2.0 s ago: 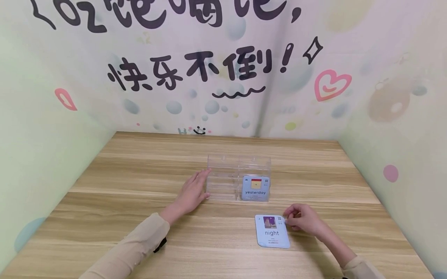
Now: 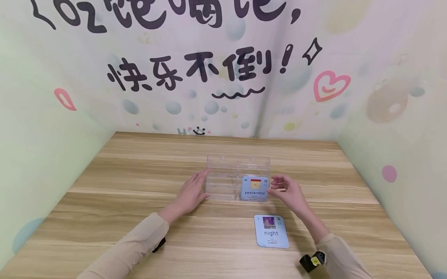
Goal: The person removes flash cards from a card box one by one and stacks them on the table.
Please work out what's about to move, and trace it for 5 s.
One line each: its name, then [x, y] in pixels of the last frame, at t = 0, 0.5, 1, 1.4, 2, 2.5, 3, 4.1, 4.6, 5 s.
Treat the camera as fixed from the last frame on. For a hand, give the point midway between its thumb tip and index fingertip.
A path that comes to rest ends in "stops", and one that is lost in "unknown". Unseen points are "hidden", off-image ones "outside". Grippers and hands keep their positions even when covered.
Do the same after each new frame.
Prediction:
blue "yesterday" flash card: [255, 188] [255, 188] [255, 188] [255, 188] [256, 189] [256, 188] [257, 185] [260, 189] [262, 202] [267, 208]
right hand: [268, 184] [268, 182] [266, 181] [264, 182] [264, 182] [264, 179] [267, 176] [271, 182] [274, 193] [279, 199]

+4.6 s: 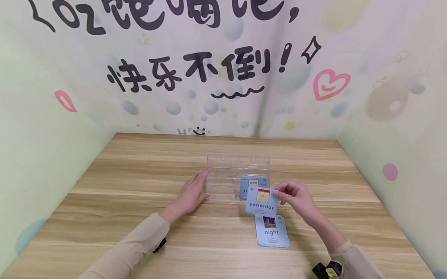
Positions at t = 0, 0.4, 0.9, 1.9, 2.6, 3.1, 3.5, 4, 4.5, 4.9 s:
blue "yesterday" flash card: [262, 201] [267, 208] [274, 213] [273, 223] [273, 224] [273, 228] stops
right hand: [274, 193] [279, 198] [285, 204] [282, 211] [282, 212] [280, 215] stops

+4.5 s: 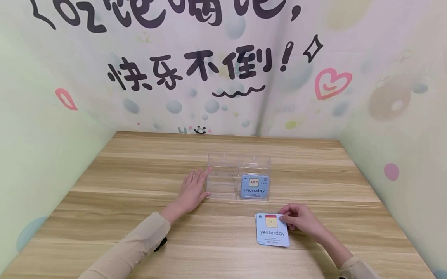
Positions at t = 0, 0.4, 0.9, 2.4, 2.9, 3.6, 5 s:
right hand: [278, 216] [279, 216] [281, 215] [273, 185] [271, 182] [266, 181] [264, 180]

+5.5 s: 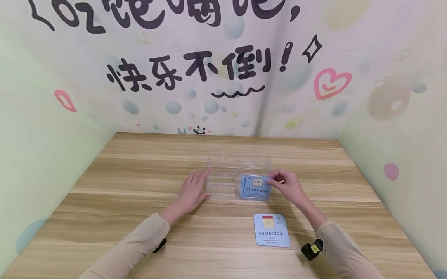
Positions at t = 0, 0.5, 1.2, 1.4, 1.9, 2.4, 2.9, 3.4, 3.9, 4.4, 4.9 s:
blue "Thursday" flash card: [257, 187] [257, 186] [257, 182] [257, 182] [259, 187] [262, 194] [267, 206] [268, 216] [271, 223] [271, 227] [271, 229]
right hand: [266, 180] [267, 179] [268, 176] [268, 176] [271, 179] [273, 185] [274, 195] [276, 204] [277, 210] [276, 214] [275, 216]

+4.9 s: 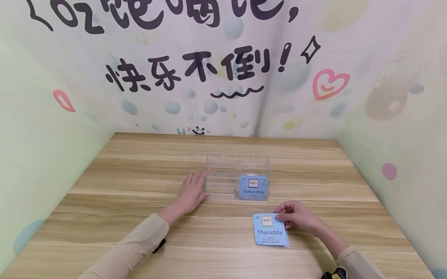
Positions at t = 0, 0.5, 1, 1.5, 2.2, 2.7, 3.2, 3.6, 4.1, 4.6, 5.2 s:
right hand: [274, 216] [274, 217] [277, 216] [279, 209] [275, 189] [270, 181] [265, 181] [263, 181] [263, 181] [263, 180] [266, 178]

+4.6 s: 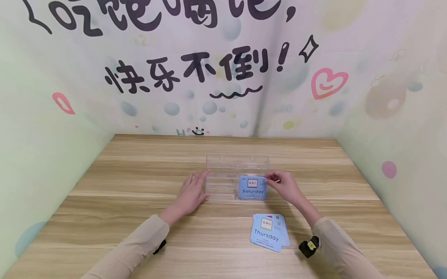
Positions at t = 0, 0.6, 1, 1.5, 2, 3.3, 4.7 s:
blue "Saturday" flash card: [253, 188] [255, 186] [255, 185] [255, 182] [254, 181] [257, 203] [270, 228]
right hand: [263, 179] [265, 177] [266, 175] [267, 173] [266, 173] [268, 192] [279, 215]

